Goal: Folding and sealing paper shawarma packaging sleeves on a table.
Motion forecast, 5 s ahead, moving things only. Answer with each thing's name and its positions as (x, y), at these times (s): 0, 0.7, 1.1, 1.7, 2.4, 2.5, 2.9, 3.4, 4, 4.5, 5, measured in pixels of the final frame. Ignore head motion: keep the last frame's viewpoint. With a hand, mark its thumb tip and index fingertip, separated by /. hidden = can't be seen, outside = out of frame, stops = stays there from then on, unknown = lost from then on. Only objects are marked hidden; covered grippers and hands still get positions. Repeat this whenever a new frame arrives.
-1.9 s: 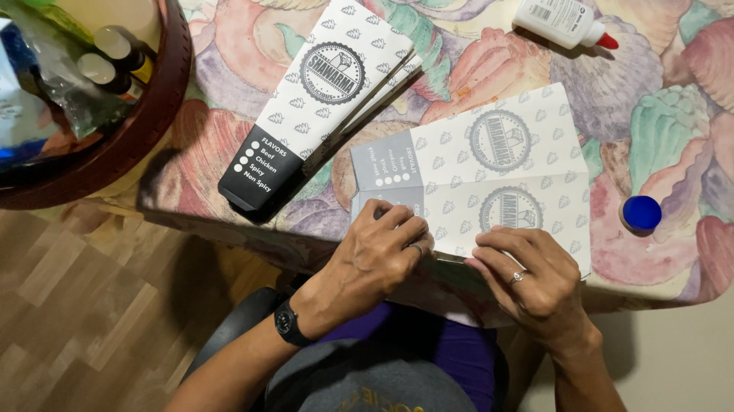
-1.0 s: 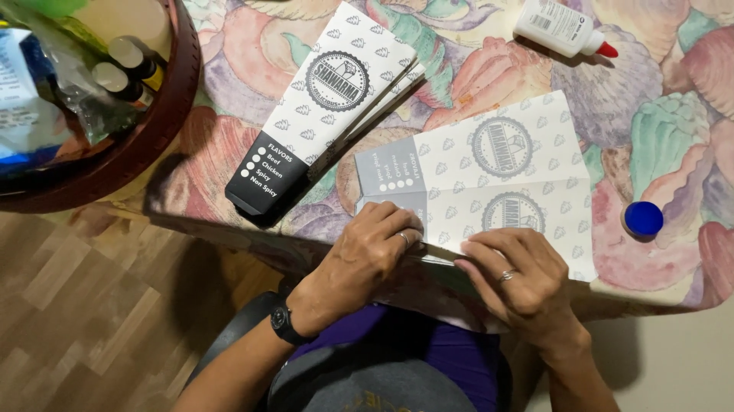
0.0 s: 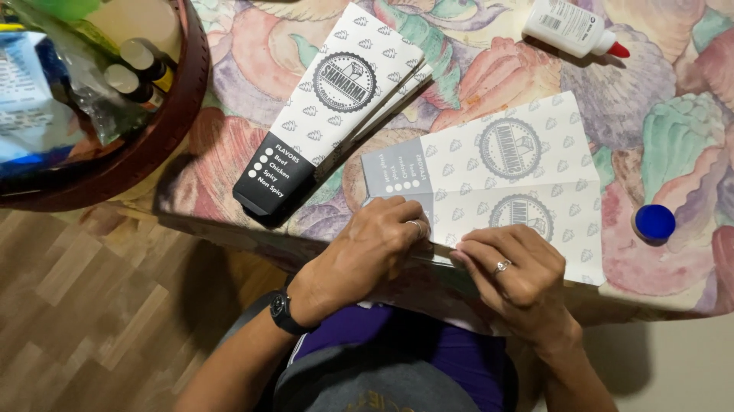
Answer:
left hand: (413, 236)/(412, 246) (422, 252)/(421, 249) (411, 241)/(423, 249) (409, 249)/(422, 249) (425, 253)/(418, 252) (418, 259)/(419, 250) (411, 238)/(424, 238) (393, 245)/(392, 242) (385, 251)/(386, 240) (383, 247)/(379, 236) (383, 237)/(379, 235)
right hand: (454, 246)/(463, 248) (454, 250)/(460, 250) (451, 258)/(460, 251) (454, 252)/(461, 251) (454, 254)/(461, 253) (455, 252)/(464, 250) (452, 252)/(458, 251) (451, 255)/(456, 254) (444, 255)/(444, 252) (447, 262)/(445, 248) (447, 255)/(450, 249)

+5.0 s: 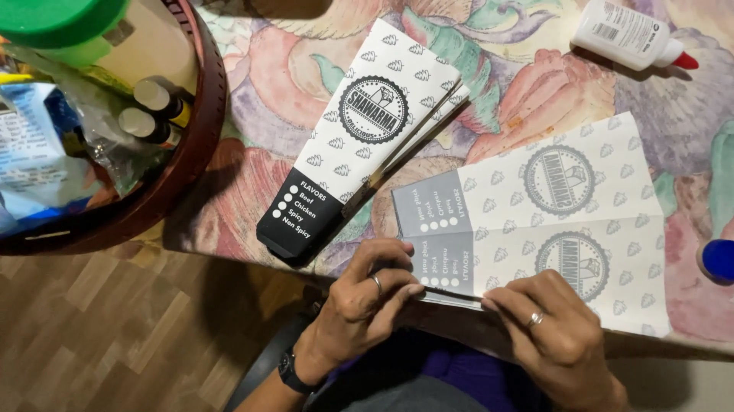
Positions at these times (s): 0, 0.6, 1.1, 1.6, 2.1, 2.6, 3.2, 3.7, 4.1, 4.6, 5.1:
left hand: (418, 286)/(414, 282) (421, 273)/(412, 278) (419, 271)/(399, 278) (434, 303)/(446, 282) (442, 323)/(466, 292) (446, 308)/(488, 290) (432, 291)/(530, 296) (438, 293)/(545, 297) (446, 294)/(544, 297) (439, 288)/(548, 299) (447, 291)/(551, 295)
right hand: (487, 300)/(490, 295) (483, 288)/(494, 291) (483, 287)/(494, 293) (483, 287)/(491, 289) (531, 305)/(537, 298) (520, 292)/(530, 294) (562, 308)/(571, 306) (551, 301)/(564, 297) (580, 306)/(600, 309) (583, 301)/(600, 302) (585, 299)/(619, 302)

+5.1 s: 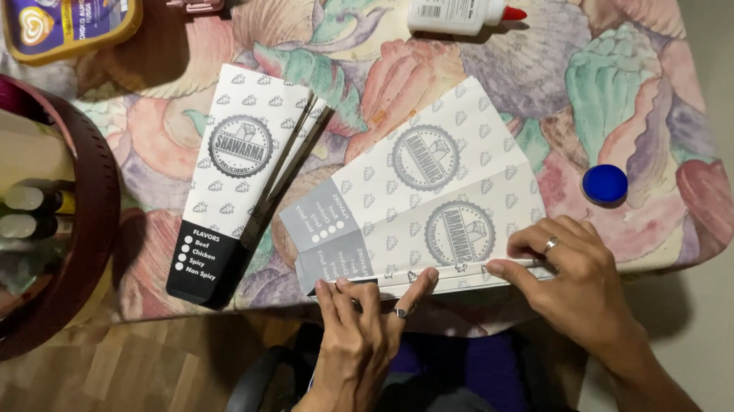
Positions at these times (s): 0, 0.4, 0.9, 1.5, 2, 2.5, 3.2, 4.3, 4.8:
unfolded printed paper shawarma sleeve: (422, 206) (420, 207) (420, 206) (413, 213) (410, 211) (405, 208) (391, 222) (393, 222) (408, 215)
blue bottle cap: (604, 183) (604, 183) (599, 194) (489, 290) (448, 289) (460, 284) (412, 299) hidden (291, 292)
left hand: (352, 294)/(432, 272) (346, 297)/(430, 273) (365, 301)/(430, 276) (357, 304)/(421, 278) (362, 304)/(422, 277) (372, 307)/(423, 274) (344, 322)/(356, 289) (394, 319)/(388, 296) (315, 317)/(312, 299)
right hand: (487, 263)/(514, 258) (534, 250)/(545, 253) (571, 212)/(591, 208) (482, 303)/(480, 276) (452, 305)/(448, 278) (463, 299)/(455, 273) (415, 309)/(403, 286) (426, 299)/(418, 290) (421, 295)/(417, 290)

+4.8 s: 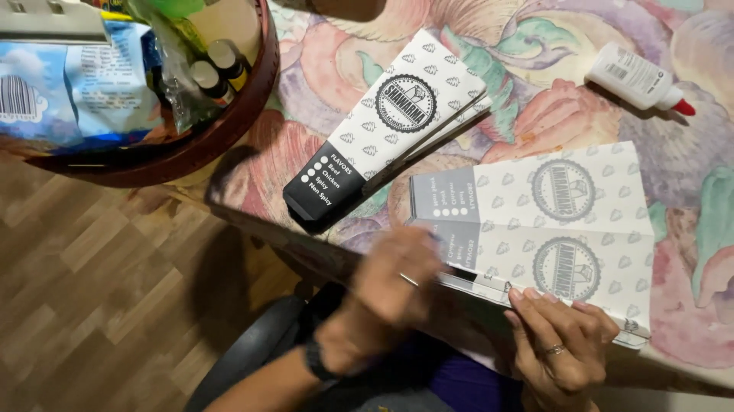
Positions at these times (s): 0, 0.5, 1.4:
blue bottle cap: (429, 241) (412, 229) (386, 210)
left hand: (438, 274)/(438, 258) (453, 297)/(455, 280) (438, 263)/(426, 269)

